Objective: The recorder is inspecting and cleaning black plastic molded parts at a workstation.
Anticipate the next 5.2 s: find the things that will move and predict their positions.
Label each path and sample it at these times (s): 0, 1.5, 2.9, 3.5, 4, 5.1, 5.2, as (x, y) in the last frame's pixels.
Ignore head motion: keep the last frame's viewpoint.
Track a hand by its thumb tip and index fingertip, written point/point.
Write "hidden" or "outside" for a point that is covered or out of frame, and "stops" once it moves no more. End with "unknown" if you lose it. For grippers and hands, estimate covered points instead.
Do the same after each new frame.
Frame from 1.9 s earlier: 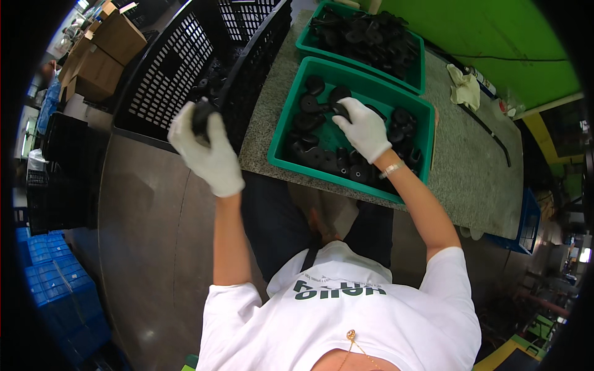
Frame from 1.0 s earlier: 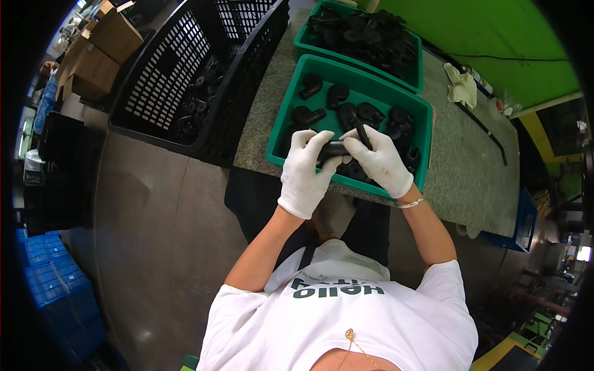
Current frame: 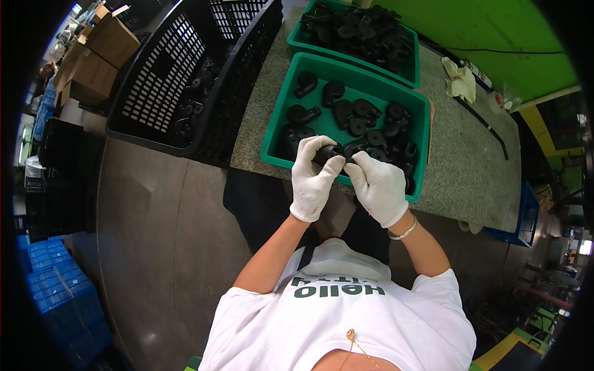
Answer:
black plastic molded part: (332, 92) (338, 147) (322, 151) hidden hidden hidden hidden
black plastic molded part: (306, 83) (306, 83) (306, 83) (305, 90) (331, 116) (326, 155) (325, 155)
black trimming knife: hidden (362, 138) hidden hidden (384, 109) hidden hidden
left hand: (342, 160)/(336, 144) (337, 153)/(340, 136) (340, 156)/(328, 139) (201, 109)/(189, 102) (323, 154)/(314, 140) (341, 163)/(333, 143) (340, 159)/(332, 142)
right hand: (348, 165)/(357, 166) (339, 159)/(333, 139) (345, 158)/(356, 156) (316, 95)/(306, 92) (360, 113)/(350, 107) (346, 163)/(354, 162) (345, 164)/(353, 162)

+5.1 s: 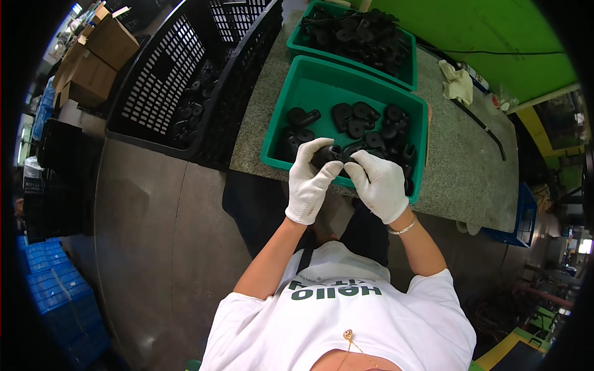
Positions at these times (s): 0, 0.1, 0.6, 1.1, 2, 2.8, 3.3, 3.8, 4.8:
black plastic molded part: (327, 156) (326, 156) (327, 156) (187, 110) hidden hidden hidden hidden hidden
black plastic molded part: (302, 117) (302, 117) (302, 117) (303, 116) (323, 147) (326, 154) (202, 111) hidden hidden
black plastic molded part: (341, 116) (341, 116) (341, 116) (341, 116) (341, 116) (341, 116) (341, 116) (335, 108) (326, 148)
left hand: (341, 164)/(333, 145) (340, 161)/(332, 144) (339, 160)/(333, 146) (195, 103)/(180, 94) (329, 154)/(326, 133) (337, 160)/(331, 145) (214, 105)/(196, 97) (192, 103)/(182, 94) (332, 156)/(327, 131)
right hand: (346, 165)/(354, 163) (345, 165)/(353, 164) (346, 165)/(354, 167) (321, 121)/(315, 109) (352, 153)/(356, 152) (341, 164)/(354, 164) (368, 122)/(376, 117) (337, 123)/(344, 112) (348, 154)/(357, 155)

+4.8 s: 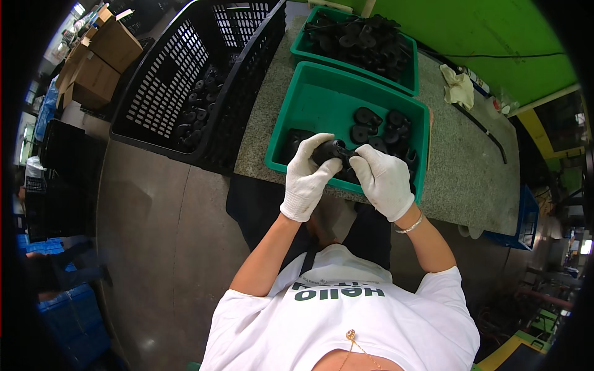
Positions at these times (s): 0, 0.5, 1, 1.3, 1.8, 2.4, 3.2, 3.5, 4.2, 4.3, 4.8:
black plastic molded part: (329, 153) (329, 158) (267, 128) (198, 110) hidden hidden hidden hidden hidden hidden hidden
black plastic molded part: (367, 117) (367, 117) (367, 117) (366, 115) (360, 119) (348, 155) (344, 158) (344, 159) (342, 159) (336, 156) hidden
black trimming knife: hidden hidden hidden hidden (393, 118) (371, 159) hidden hidden hidden hidden hidden
left hand: (335, 161)/(331, 136) (339, 160)/(334, 145) (283, 126)/(266, 112) (199, 105)/(187, 96) (296, 137)/(290, 118) (358, 164)/(355, 145) (356, 163)/(349, 148) (356, 168)/(351, 150) (353, 167)/(347, 151) (348, 161)/(342, 146) (193, 102)/(171, 97)
right hand: (351, 159)/(359, 160) (345, 167)/(357, 167) (377, 127)/(388, 127) (375, 122)/(380, 113) (372, 126)/(377, 114) (355, 161)/(355, 143) (361, 168)/(368, 167) (358, 170)/(369, 169) (357, 171)/(367, 172) (358, 166)/(367, 166) (371, 134)/(368, 123)

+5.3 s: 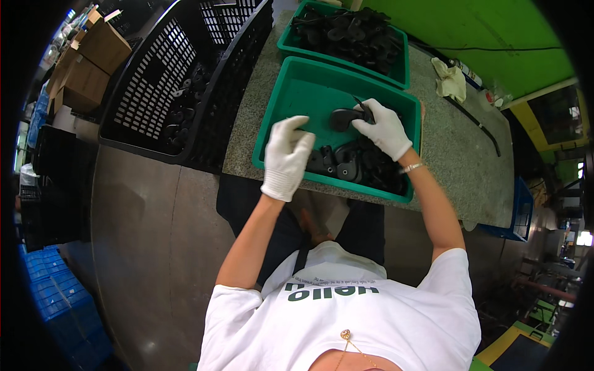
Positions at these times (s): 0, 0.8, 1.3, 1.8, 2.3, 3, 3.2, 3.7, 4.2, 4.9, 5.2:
black plastic molded part: (346, 118) (337, 150) (335, 153) (328, 150) hidden hidden hidden hidden hidden hidden hidden
black plastic molded part: (385, 132) (385, 132) (385, 132) (385, 132) (385, 132) (347, 122) (347, 138) (350, 151) (354, 150) (349, 153) (344, 154)
black trimming knife: (365, 110) hidden hidden hidden hidden (377, 112) (382, 130) (388, 136) (389, 137) hidden hidden
left hand: (311, 137)/(305, 121) (347, 155)/(343, 136) (348, 157)/(342, 140) (336, 151)/(331, 136) (181, 108)/(170, 100) (305, 141)/(305, 125) (343, 155)/(337, 130) (335, 146)/(341, 137) (356, 162)/(350, 138) (355, 156)/(352, 139) (354, 157)/(349, 143)
right hand: (356, 123)/(362, 109) (356, 159)/(362, 157) (355, 162)/(362, 161) (356, 156)/(365, 155) (397, 126)/(402, 126) (361, 120)/(366, 112) (360, 141)/(363, 129) (363, 147)/(364, 137) (365, 145)/(366, 138) (368, 158)/(374, 161) (364, 162)/(370, 166)

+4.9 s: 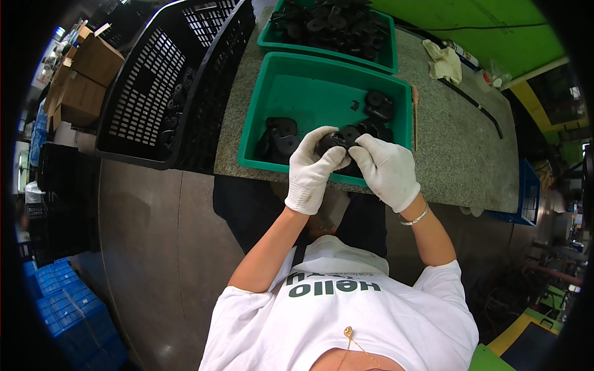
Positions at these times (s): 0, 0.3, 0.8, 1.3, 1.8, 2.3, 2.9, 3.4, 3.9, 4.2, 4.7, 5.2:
black plastic molded part: (331, 145) (327, 147) (340, 150) (382, 167) (385, 171) (366, 141) (349, 134) (333, 138) (327, 141) (332, 138) (346, 135) (350, 125)
black trimming knife: hidden hidden hidden (413, 158) (415, 171) (415, 137) (530, 123) (514, 69) (506, 66) (528, 88) (483, 130) (429, 193)
wooden swab stick with pink tip: (415, 113) (415, 113) (415, 113) (415, 113) (415, 113) (413, 114) (524, 98) (507, 74) (501, 74) (511, 77) (496, 88) (406, 146)
left hand: (339, 147)/(336, 130) (339, 149)/(333, 134) (351, 160)/(340, 136) (369, 184)/(364, 146) (366, 184)/(358, 147) (347, 158)/(336, 123) (329, 153)/(315, 119) (316, 159)/(297, 130) (313, 161)/(293, 133) (317, 158)/(298, 129) (326, 151)/(310, 120) (343, 140)/(319, 108)
right hand: (352, 149)/(360, 151) (348, 153)/(356, 157) (360, 150)/(361, 148) (401, 161)/(391, 156) (398, 176)/(397, 158) (411, 141)/(419, 143) (527, 120)/(528, 123) (519, 79)/(518, 78) (511, 76)/(510, 76) (524, 90)/(524, 92) (483, 118)/(479, 111) (420, 183)/(412, 177)

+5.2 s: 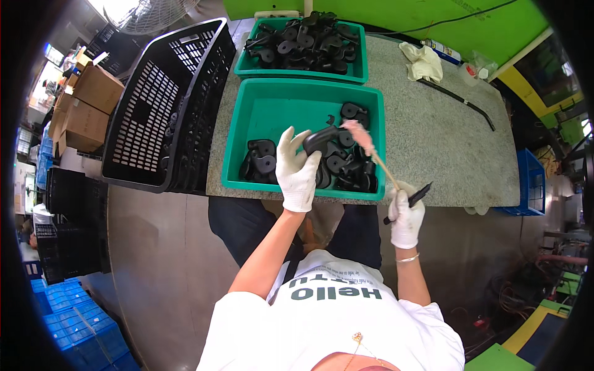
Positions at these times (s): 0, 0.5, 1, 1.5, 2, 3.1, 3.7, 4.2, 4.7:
black plastic molded part: (318, 141) (318, 147) (316, 154) (318, 159) hidden (322, 153) (330, 152) (336, 164) (335, 173)
black trimming knife: (413, 198) (405, 198) (403, 207) (393, 208) (401, 199) (403, 202) (417, 159) (368, 167) (365, 166)
wooden swab stick with pink tip: (373, 155) (354, 155) (347, 164) (339, 161) (341, 164) (353, 155) (398, 135) stops
left hand: (318, 156)/(292, 128) (320, 158)/(292, 129) (321, 162)/(295, 130) (321, 161)/(289, 133) (329, 166)/(325, 149) (321, 166)/(275, 139) (320, 162)/(299, 139) (328, 175)/(308, 145) (328, 185)/(308, 155)
right hand: (402, 189)/(394, 185) (389, 191)/(386, 184) (394, 196)/(389, 189) (380, 198)/(377, 188) (386, 192)/(381, 185) (388, 194)/(383, 187) (412, 157)/(416, 156) (345, 168)/(353, 144) (338, 170)/(340, 162)

